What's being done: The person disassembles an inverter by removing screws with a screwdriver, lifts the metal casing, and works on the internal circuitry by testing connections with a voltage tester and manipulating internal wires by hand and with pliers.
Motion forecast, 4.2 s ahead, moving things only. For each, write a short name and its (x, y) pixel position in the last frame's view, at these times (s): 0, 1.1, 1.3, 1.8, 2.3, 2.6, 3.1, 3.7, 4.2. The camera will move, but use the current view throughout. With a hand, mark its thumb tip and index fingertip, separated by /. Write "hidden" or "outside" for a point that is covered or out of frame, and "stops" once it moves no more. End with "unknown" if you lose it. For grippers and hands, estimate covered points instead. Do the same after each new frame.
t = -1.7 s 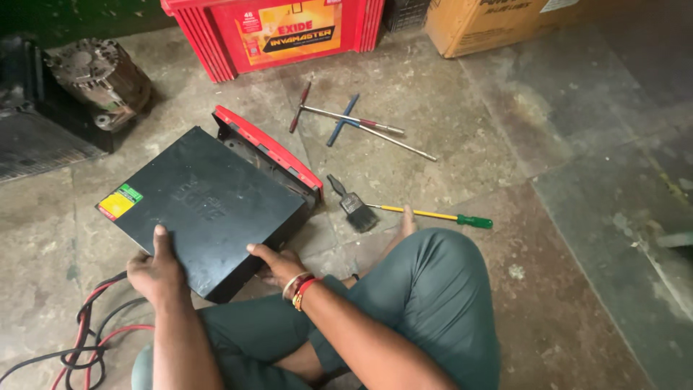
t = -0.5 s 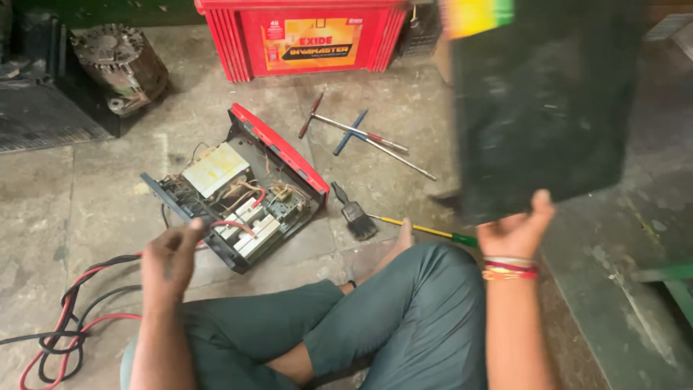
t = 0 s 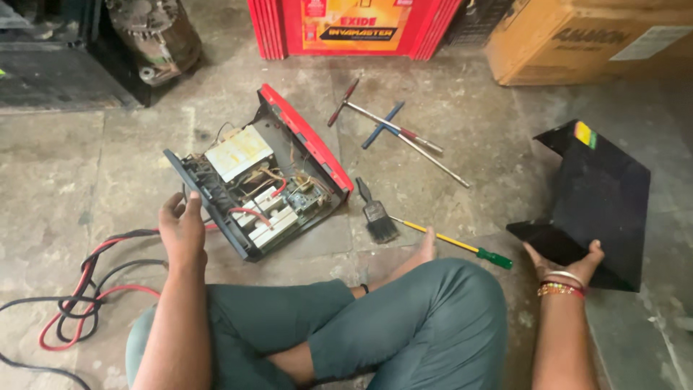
black metal inverter cover: (593, 206) (587, 192) stops
blue T-handle socket wrench: (412, 144) (412, 144) (412, 144) (412, 144) (426, 136) (409, 145) (424, 171) (530, 229) (504, 268)
left hand: (194, 196)/(180, 194) (326, 261)/(312, 253) (394, 287)/(368, 284) (400, 311)/(386, 304) (213, 227)/(195, 216) (222, 216)/(203, 206) (198, 205)/(185, 200) (189, 223)/(176, 209) (215, 218)/(209, 198)
right hand: (597, 240)/(567, 234) (546, 253)/(531, 243) (544, 275)/(530, 261) (454, 191)/(447, 172) (459, 171)/(476, 162) (444, 179)/(450, 174) (466, 205)/(464, 204) (513, 301)/(500, 295) (500, 349)/(487, 350)

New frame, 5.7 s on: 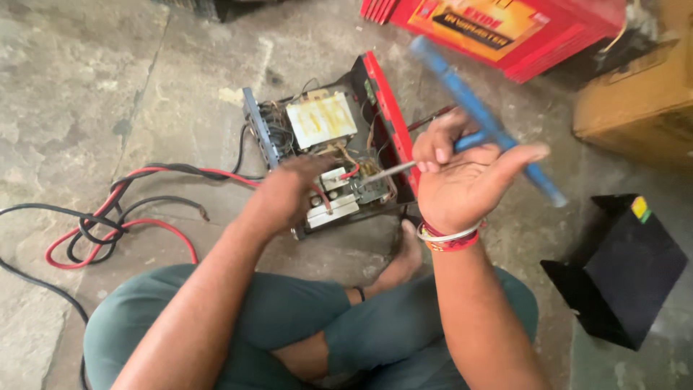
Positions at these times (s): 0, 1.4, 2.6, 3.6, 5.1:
blue T-handle socket wrench: (449, 149) (389, 198) (371, 215) (400, 169) (371, 151)
left hand: (305, 185)/(330, 157) (335, 206)/(342, 199) (337, 210)/(353, 194) (359, 196)/(359, 189) (360, 192)/(340, 164)
right hand: (545, 153)/(445, 139) (407, 166)/(361, 161) (334, 204)/(373, 194) (424, 132)/(379, 128) (380, 164)/(372, 145)

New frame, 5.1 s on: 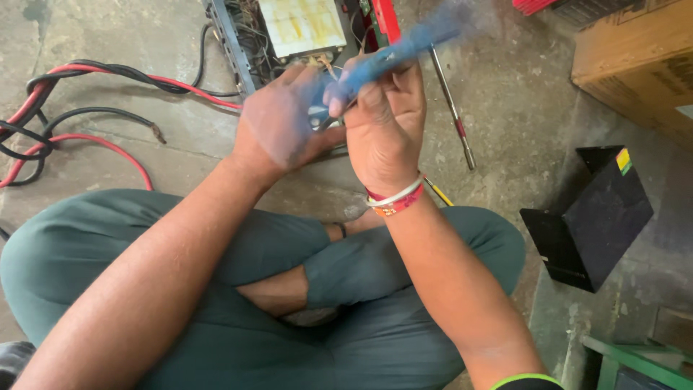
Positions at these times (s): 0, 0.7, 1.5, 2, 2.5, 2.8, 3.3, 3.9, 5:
blue T-handle socket wrench: (374, 70) (391, 110) (451, 109) (512, 108) (444, 151) stops
left hand: (343, 132)/(320, 94) (315, 143)/(322, 126) (307, 142)/(319, 135) (316, 143)/(317, 133) (326, 147)/(313, 135) (316, 146)/(310, 133) (322, 137)/(301, 136) (305, 130)/(298, 126) (301, 129)/(303, 137)
right hand: (380, 92)/(369, 67) (433, 49)/(365, 86) (503, 41)/(423, 78) (529, 62)/(505, 84) (450, 140)/(454, 140) (458, 125)/(466, 128) (349, 138)/(348, 125) (306, 150)/(309, 134) (337, 121)/(332, 113)

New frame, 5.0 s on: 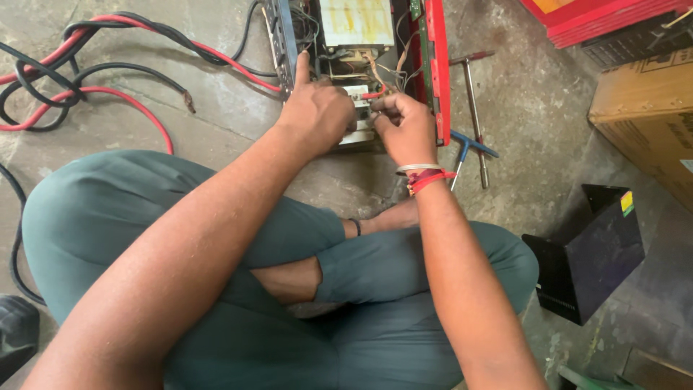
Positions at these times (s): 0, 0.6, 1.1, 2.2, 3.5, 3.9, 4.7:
left hand: (342, 119)/(341, 127) (342, 124)/(342, 134) (343, 126)/(337, 127) (336, 105)/(342, 95) (338, 87)/(351, 70) (338, 94)/(351, 76) (334, 94)/(348, 80)
right hand: (378, 117)/(374, 108) (374, 117)/(374, 109) (372, 115)/(370, 110) (367, 120)/(362, 120) (341, 137)/(355, 134) (343, 134)/(354, 134) (348, 131)/(359, 131)

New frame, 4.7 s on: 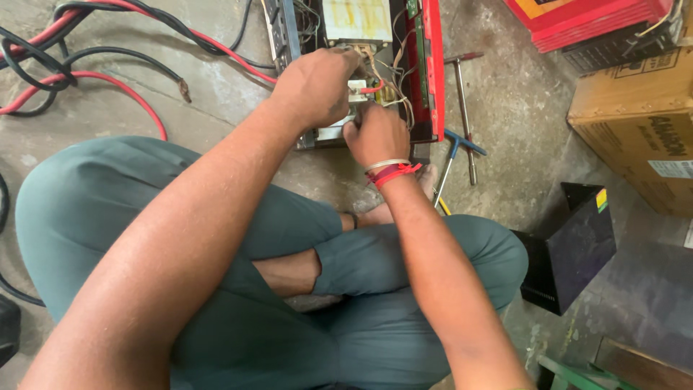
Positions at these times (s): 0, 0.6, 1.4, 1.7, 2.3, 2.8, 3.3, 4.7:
small metal bolt with nut: hidden (399, 102) (422, 94) (422, 93) (407, 112) (406, 99) hidden (425, 94)
left hand: (338, 87)/(351, 72) (340, 93)/(353, 77) (415, 100)/(422, 89) (412, 90)/(416, 80) (397, 106)/(401, 104) (384, 88)/(389, 89) (360, 97)/(361, 90) (409, 87)/(412, 82)
right hand: (350, 124)/(360, 125) (400, 105)/(404, 105) (427, 99)/(427, 89) (436, 93)/(431, 91) (412, 112)/(422, 106) (437, 103)/(435, 86) (446, 120)/(439, 103) (440, 105)/(430, 97)

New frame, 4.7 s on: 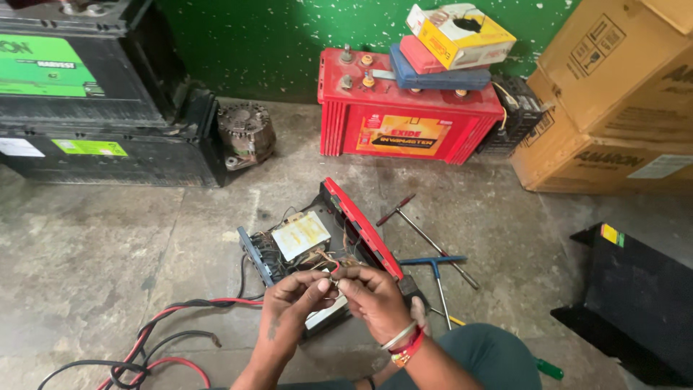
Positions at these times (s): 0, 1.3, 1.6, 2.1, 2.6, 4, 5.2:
small metal bolt with nut: (334, 282) (336, 293) (334, 294) (335, 301) (336, 288) (330, 286) hidden
left hand: (320, 285)/(326, 278) (333, 300)/(333, 289) (331, 302)/(331, 291) (329, 308)/(328, 294) (334, 303)/(329, 291) (325, 297)/(319, 285) (291, 252)/(286, 244)
right hand: (344, 283)/(337, 281) (341, 290)/(343, 284) (341, 295)/(334, 284) (343, 297)/(337, 290) (340, 287)/(349, 291) (337, 288)/(336, 281) (388, 115)/(388, 116)

